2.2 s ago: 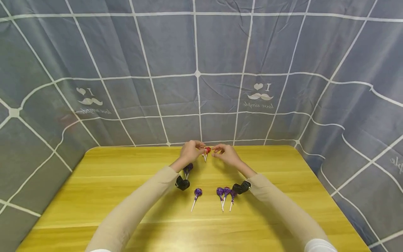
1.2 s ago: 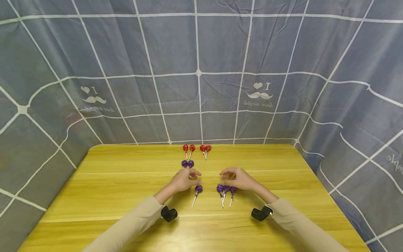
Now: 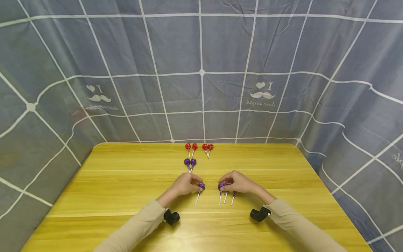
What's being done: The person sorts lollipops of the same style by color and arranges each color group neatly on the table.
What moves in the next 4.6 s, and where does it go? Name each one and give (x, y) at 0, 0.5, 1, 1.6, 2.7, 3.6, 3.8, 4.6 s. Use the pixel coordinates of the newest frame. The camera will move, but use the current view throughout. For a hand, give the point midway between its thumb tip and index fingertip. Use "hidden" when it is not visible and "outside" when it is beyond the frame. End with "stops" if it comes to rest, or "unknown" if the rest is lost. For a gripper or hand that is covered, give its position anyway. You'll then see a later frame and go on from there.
purple lollipop: (200, 190) (201, 190) (203, 190) (203, 184) (207, 165) stops
purple lollipop: (221, 190) (222, 189) (220, 188) (220, 182) (214, 166) stops
left hand: (201, 187) (201, 188) (201, 189) (202, 180) (205, 161) stops
right hand: (217, 187) (219, 186) (218, 186) (218, 179) (214, 163) stops

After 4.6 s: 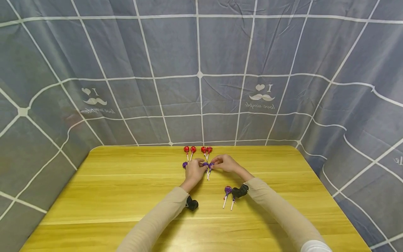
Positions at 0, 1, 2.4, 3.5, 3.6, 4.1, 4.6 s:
left hand: (204, 163) (204, 161) (227, 188) (228, 190) (228, 190) (228, 190) (227, 187)
right hand: (209, 165) (216, 163) (234, 190) (232, 192) (232, 192) (232, 192) (235, 190)

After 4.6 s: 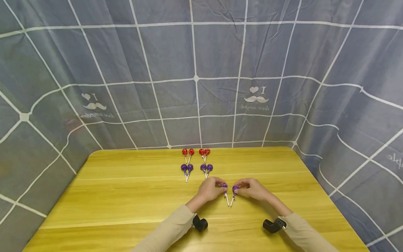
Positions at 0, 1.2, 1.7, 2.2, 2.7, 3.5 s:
purple lollipop: (225, 190) (223, 167) (225, 169) stops
purple lollipop: (234, 192) (232, 168) (230, 170) stops
left hand: (224, 187) (222, 164) stops
right hand: (233, 190) (230, 165) stops

